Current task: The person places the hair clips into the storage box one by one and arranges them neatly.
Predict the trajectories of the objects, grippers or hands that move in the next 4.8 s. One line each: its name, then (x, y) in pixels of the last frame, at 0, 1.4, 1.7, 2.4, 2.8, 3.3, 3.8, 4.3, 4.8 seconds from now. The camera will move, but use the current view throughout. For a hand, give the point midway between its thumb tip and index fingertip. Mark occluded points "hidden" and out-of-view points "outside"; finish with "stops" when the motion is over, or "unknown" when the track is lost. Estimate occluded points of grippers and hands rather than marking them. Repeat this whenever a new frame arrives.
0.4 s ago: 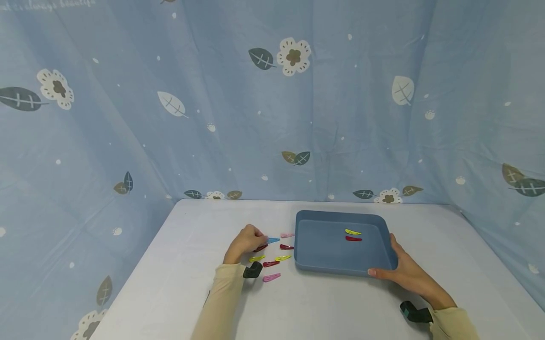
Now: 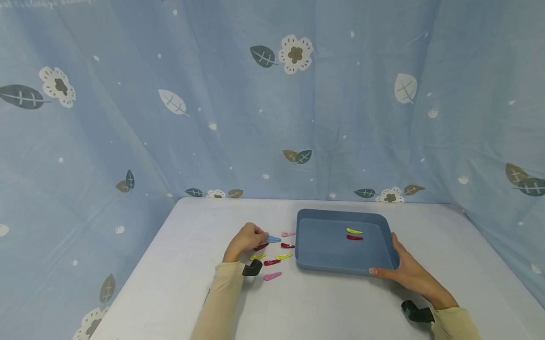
blue hair clip: (274, 239) (281, 232) (285, 230) (304, 224) (317, 226) (330, 226) (340, 228) (347, 230) (352, 234)
left hand: (264, 240) (271, 234) (275, 232) (295, 228) (306, 232) (320, 230) (331, 231) (339, 236) (345, 238)

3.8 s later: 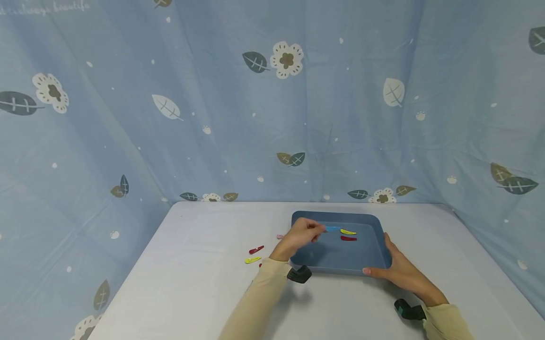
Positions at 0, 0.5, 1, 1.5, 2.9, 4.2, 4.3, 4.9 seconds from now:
blue hair clip: (333, 229) (341, 231) (345, 234) (348, 239) (349, 244) stops
left hand: (325, 232) (332, 237) (338, 238) (341, 241) (342, 244) (342, 249) stops

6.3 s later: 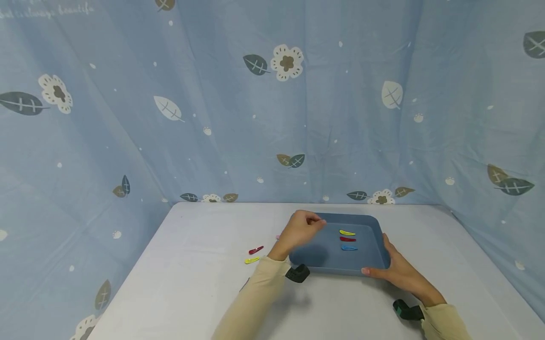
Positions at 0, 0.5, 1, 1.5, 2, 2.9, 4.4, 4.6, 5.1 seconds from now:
left hand: (324, 226) (293, 218) (272, 217) (269, 222) (270, 230) (273, 238) (269, 232) (270, 231) (276, 229)

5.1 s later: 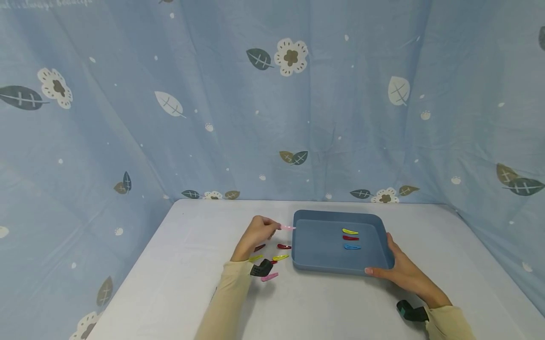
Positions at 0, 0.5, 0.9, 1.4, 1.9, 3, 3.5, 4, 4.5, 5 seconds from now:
light pink hair clip: (288, 228) (298, 228) (309, 228) (326, 229) (336, 233) (354, 246) (356, 250) (355, 252) stops
left hand: (278, 228) (287, 229) (300, 231) (317, 231) (328, 235) (345, 247) (347, 253) stops

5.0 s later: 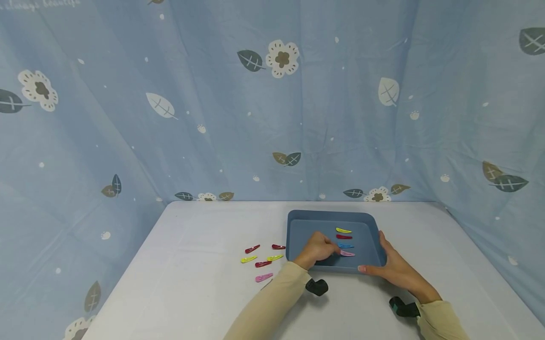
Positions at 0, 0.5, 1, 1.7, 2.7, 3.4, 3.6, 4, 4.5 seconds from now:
left hand: (340, 254) (340, 256) (340, 258) (339, 259) (326, 241) (277, 225) (266, 224) (246, 228) (238, 238)

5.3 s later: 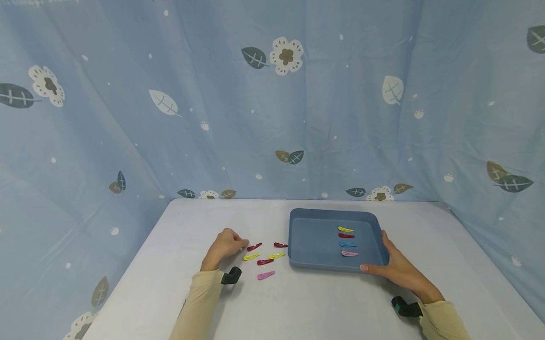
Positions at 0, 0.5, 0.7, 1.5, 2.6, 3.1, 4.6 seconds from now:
dark red hair clip: (255, 246) (256, 246) (255, 246) (254, 241) (268, 228) (281, 223) (318, 213)
left hand: (241, 247) (245, 252) (245, 253) (244, 246) (259, 233) (272, 227) (312, 214)

